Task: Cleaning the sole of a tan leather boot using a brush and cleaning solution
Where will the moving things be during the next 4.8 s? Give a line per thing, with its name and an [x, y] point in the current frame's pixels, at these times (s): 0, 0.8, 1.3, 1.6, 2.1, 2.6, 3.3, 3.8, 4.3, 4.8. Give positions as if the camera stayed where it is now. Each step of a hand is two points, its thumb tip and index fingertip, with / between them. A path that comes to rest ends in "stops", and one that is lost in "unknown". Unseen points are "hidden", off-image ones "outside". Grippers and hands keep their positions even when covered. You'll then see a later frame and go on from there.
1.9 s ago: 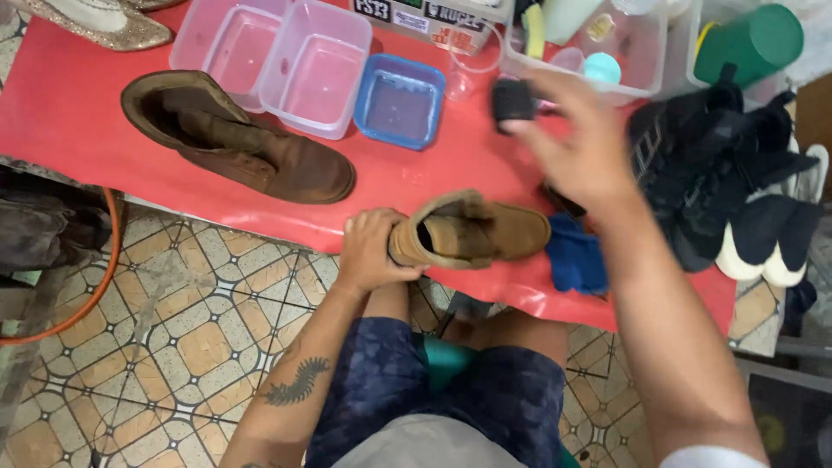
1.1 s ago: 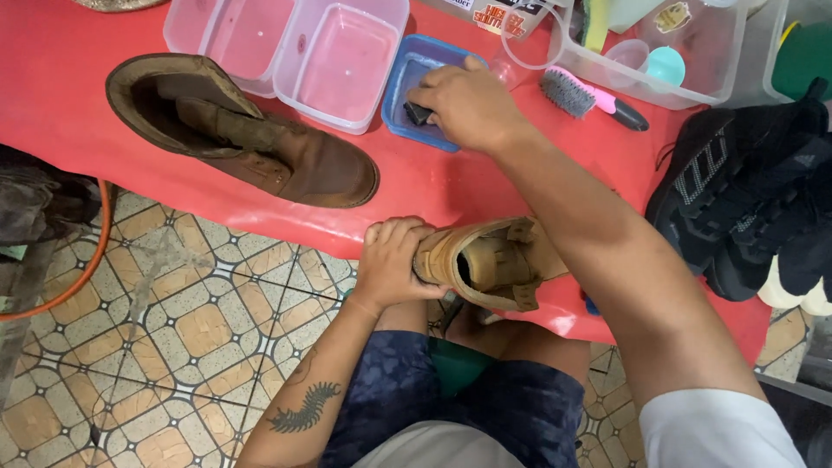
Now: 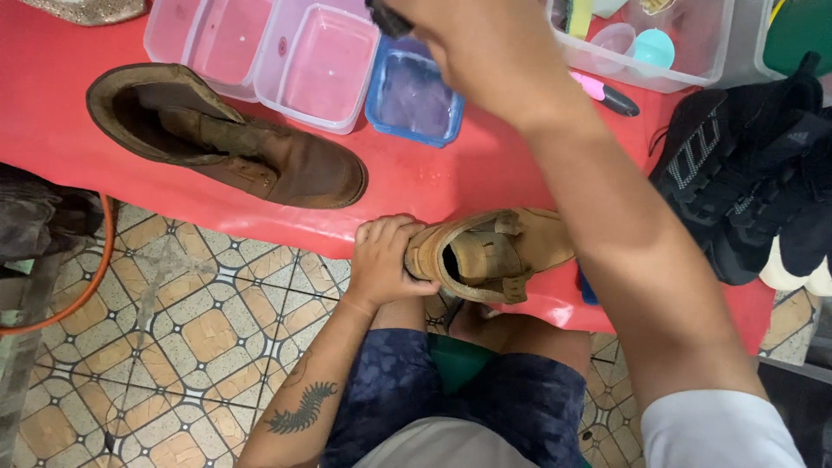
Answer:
tan leather boot: [487, 252] [477, 252] [483, 244] [484, 246] [490, 246] [494, 256] [482, 255] [506, 277] [501, 262] [501, 255]
black scrubbing brush: hidden [411, 79] [419, 105] [440, 94] [605, 107] [636, 167] [592, 201] [631, 221] [606, 249] [588, 242]
left hand: [439, 287]/[424, 229] [442, 288]/[423, 228] [443, 284]/[425, 230] [443, 285]/[426, 231] [450, 298]/[422, 247] [463, 318]/[400, 266] [431, 315]/[410, 240] [466, 325]/[452, 253] [467, 307]/[456, 228] [468, 295]/[456, 210]

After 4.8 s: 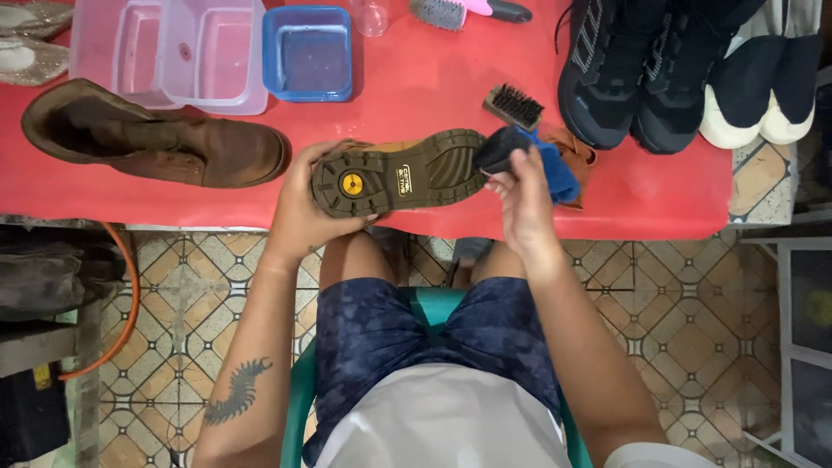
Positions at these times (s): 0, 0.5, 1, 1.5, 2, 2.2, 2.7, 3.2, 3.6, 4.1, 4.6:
black scrubbing brush: [501, 149] [470, 166] [472, 160] [468, 165] [465, 162] [476, 160] [450, 179] [471, 149] [439, 167] [468, 126] [442, 144]
left hand: [377, 218]/[340, 142] [383, 220]/[344, 152] stops
right hand: [518, 152]/[512, 144] [453, 195]/[465, 150] [453, 183]/[465, 138] [449, 192]/[451, 144] [447, 186]/[454, 144] [455, 186]/[463, 143] [441, 204]/[445, 157] [449, 179]/[460, 137] [425, 188]/[426, 141] [444, 151]/[455, 111] [425, 161]/[432, 117]

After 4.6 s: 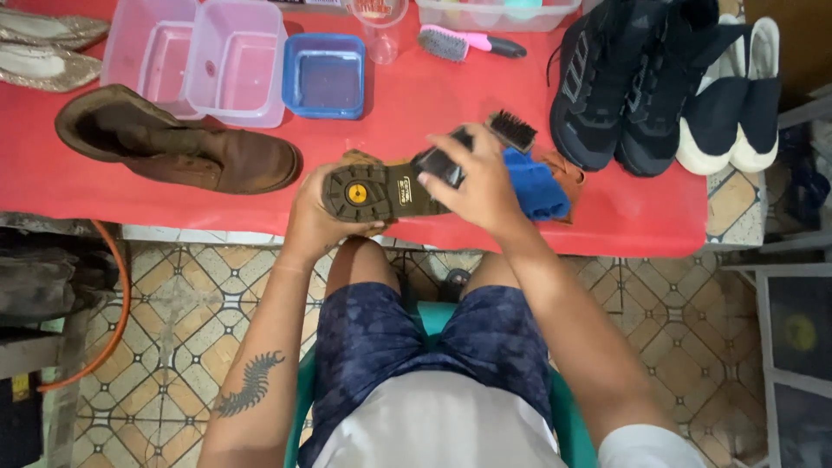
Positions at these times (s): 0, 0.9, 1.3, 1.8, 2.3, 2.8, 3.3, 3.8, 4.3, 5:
black scrubbing brush: [443, 159] [465, 160] [449, 181] [466, 161] [458, 171] [461, 146] [478, 170] [448, 191] [476, 162] [460, 188]
right hand: [428, 173]/[435, 134] [445, 173]/[456, 142] [436, 201]/[439, 162] [443, 188]/[446, 144] [446, 189]/[451, 153] [444, 158]/[460, 125] [461, 200]/[467, 162] [443, 225]/[440, 180] [449, 194]/[456, 156] [443, 222]/[447, 181]

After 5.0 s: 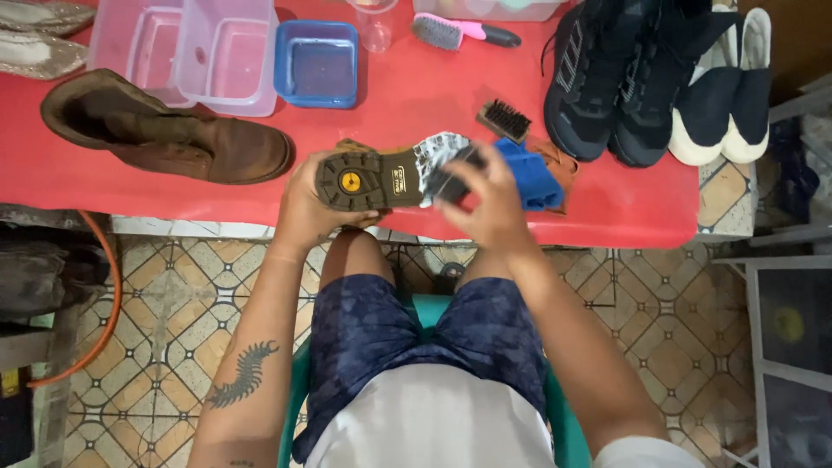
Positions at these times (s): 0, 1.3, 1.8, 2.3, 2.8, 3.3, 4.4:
black scrubbing brush: [456, 177] [460, 183] [481, 163] [467, 188] [474, 181] [485, 164] [461, 153]
right hand: [438, 211]/[443, 170] [456, 216]/[451, 174] [468, 203]/[464, 160] [474, 222]/[461, 167] [477, 214]/[466, 160] [483, 203]/[473, 151] [446, 179]/[463, 126]

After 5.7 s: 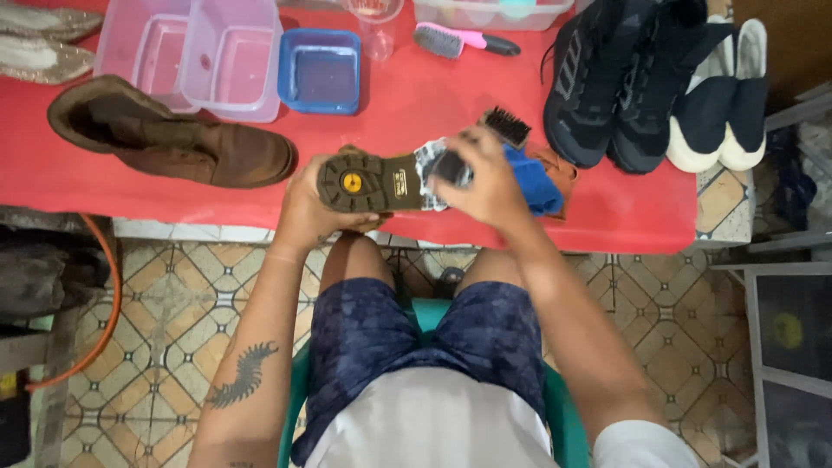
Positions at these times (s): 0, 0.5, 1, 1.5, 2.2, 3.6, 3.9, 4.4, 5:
black scrubbing brush: [451, 166] [466, 168] [445, 194] [485, 169] [488, 170] [481, 150] [484, 147] [489, 174] [516, 169]
right hand: [434, 184]/[445, 143] [441, 199]/[455, 154] [441, 228]/[442, 179] [473, 207]/[474, 158] [483, 200]/[479, 156] [480, 180]/[471, 126] [482, 177]/[471, 124] [491, 197]/[473, 146] [499, 181]/[527, 153]

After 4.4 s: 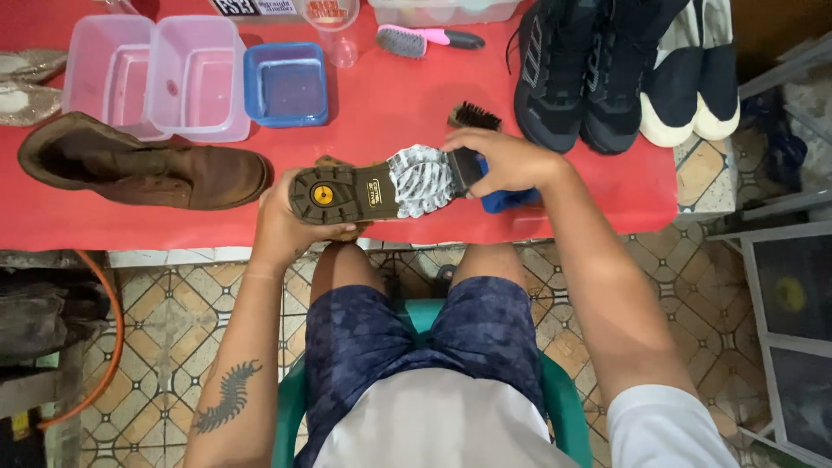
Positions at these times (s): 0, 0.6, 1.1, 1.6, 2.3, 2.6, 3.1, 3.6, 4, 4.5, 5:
black scrubbing brush: [464, 169] [493, 161] [473, 165] [472, 146] [474, 155] [469, 177] [471, 154] [471, 154] [469, 152] [469, 175] [462, 180]
right hand: [468, 192]/[445, 143] [477, 175]/[502, 144] [467, 197]/[464, 145] [463, 176]/[463, 123] [468, 184]/[461, 133] [467, 198]/[456, 149] [464, 187]/[459, 133] [467, 179]/[459, 127] [464, 178]/[456, 125] [467, 204]/[458, 142] [459, 210]/[456, 145]

